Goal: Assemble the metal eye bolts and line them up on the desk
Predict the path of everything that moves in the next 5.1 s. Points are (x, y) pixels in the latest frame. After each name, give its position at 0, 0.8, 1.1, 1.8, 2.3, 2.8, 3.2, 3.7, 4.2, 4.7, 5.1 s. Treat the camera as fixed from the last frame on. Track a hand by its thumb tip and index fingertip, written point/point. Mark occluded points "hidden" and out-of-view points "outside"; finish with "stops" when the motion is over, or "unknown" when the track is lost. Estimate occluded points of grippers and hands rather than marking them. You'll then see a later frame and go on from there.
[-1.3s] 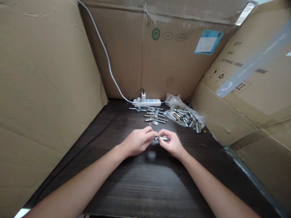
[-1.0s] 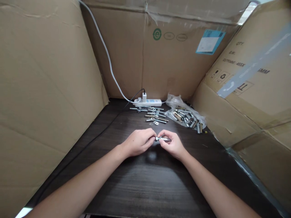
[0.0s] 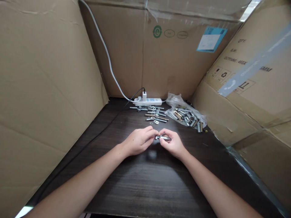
silver bolt sleeve: (165, 139) (164, 138) (163, 138) (162, 139) (162, 138) (162, 138) (162, 139) (162, 138) (156, 136) (157, 137) (155, 135)
small silver hex nut: (157, 137) (150, 134) (150, 138) (150, 140) (150, 140) (150, 140) (150, 140) (149, 140) hidden hidden hidden
left hand: (153, 138)/(159, 137) (152, 131)/(148, 133) (154, 136)/(151, 138) (153, 135)/(151, 142) (153, 134)/(151, 142) (154, 134)/(151, 142) (154, 134)/(153, 142) (154, 135)/(151, 141) (155, 134)/(151, 141) (156, 134)/(152, 139) (155, 135)/(152, 136)
right hand: (159, 141)/(159, 140) (157, 140)/(157, 139) (156, 140)/(153, 137) (155, 140)/(151, 136) (157, 140)/(153, 134) (157, 140)/(153, 134) (156, 140)/(153, 136) (156, 139)/(155, 138) (160, 138)/(158, 140) (157, 139)/(154, 138) (158, 138)/(158, 136)

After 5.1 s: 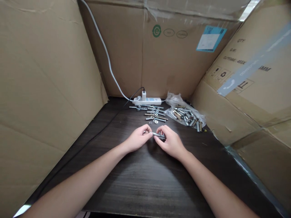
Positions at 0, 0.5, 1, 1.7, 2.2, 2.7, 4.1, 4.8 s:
silver threaded bolt: (161, 136) (161, 129) (141, 113) (134, 108) stops
silver bolt sleeve: (155, 134) (140, 122) (131, 113) (131, 110) (138, 116) (142, 111) stops
left hand: (154, 134)/(151, 136) (139, 123)/(138, 123) (129, 114)/(130, 114) (129, 112)/(129, 111) (134, 117)/(137, 117) (134, 116)/(139, 112) (131, 113)/(135, 110) (135, 117)/(138, 116)
right hand: (157, 138)/(157, 135) (162, 132)/(159, 129) (142, 114)/(141, 111) (139, 111)/(138, 112) (167, 130)/(168, 131) (167, 131)/(166, 132) (166, 132)/(165, 135) (168, 131)/(167, 133)

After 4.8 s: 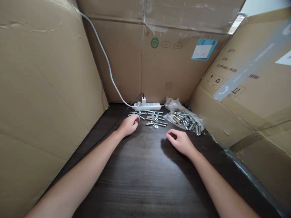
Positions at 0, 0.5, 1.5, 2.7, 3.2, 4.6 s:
left hand: (135, 122)/(139, 122) (143, 133)/(145, 135) (145, 137)/(146, 141) (156, 142)/(157, 135) (160, 132)/(162, 130) (156, 131)/(158, 132)
right hand: (168, 136)/(167, 138) (191, 127)/(190, 124) (192, 130)/(196, 133) (168, 134)/(167, 137) (165, 132)/(162, 132) (159, 136)/(158, 133)

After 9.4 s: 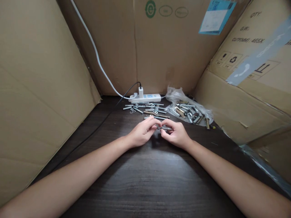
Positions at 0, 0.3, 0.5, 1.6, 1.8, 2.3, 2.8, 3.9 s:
small silver hex nut: (159, 128) (160, 128) (159, 128) (159, 129) (159, 129) (158, 130) (158, 130) (152, 128)
left hand: (156, 127)/(161, 129) (157, 128)/(159, 129) (158, 128)/(156, 133) (156, 130)/(159, 129) (156, 130)/(161, 130) (158, 131)/(157, 134) (157, 131)/(158, 133) (158, 123)/(154, 127)
right hand: (161, 132)/(160, 129) (161, 132)/(161, 130) (162, 132)/(162, 130) (162, 133)/(161, 131) (162, 133)/(160, 131) (162, 134)/(161, 132) (161, 134)/(160, 132) (159, 131)/(154, 125)

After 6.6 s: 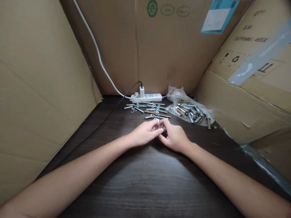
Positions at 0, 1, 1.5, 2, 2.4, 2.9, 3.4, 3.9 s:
silver threaded bolt: (163, 128) (162, 125) (164, 124) (159, 121) (159, 121) (159, 121) hidden hidden
silver bolt sleeve: (161, 127) (150, 123) (151, 121) stops
left hand: (164, 131)/(159, 133) (146, 124)/(146, 124) (148, 122)/(147, 122) (148, 122)/(146, 121) (149, 125)/(150, 127) (152, 130)/(153, 135) (152, 131)/(157, 131) (154, 134)/(159, 131)
right hand: (159, 134)/(160, 127) (166, 128)/(161, 125) (165, 126)/(161, 126) (167, 126)/(160, 126) (164, 128)/(162, 132) (160, 134)/(154, 134) (159, 131)/(154, 129) (160, 132)/(159, 131)

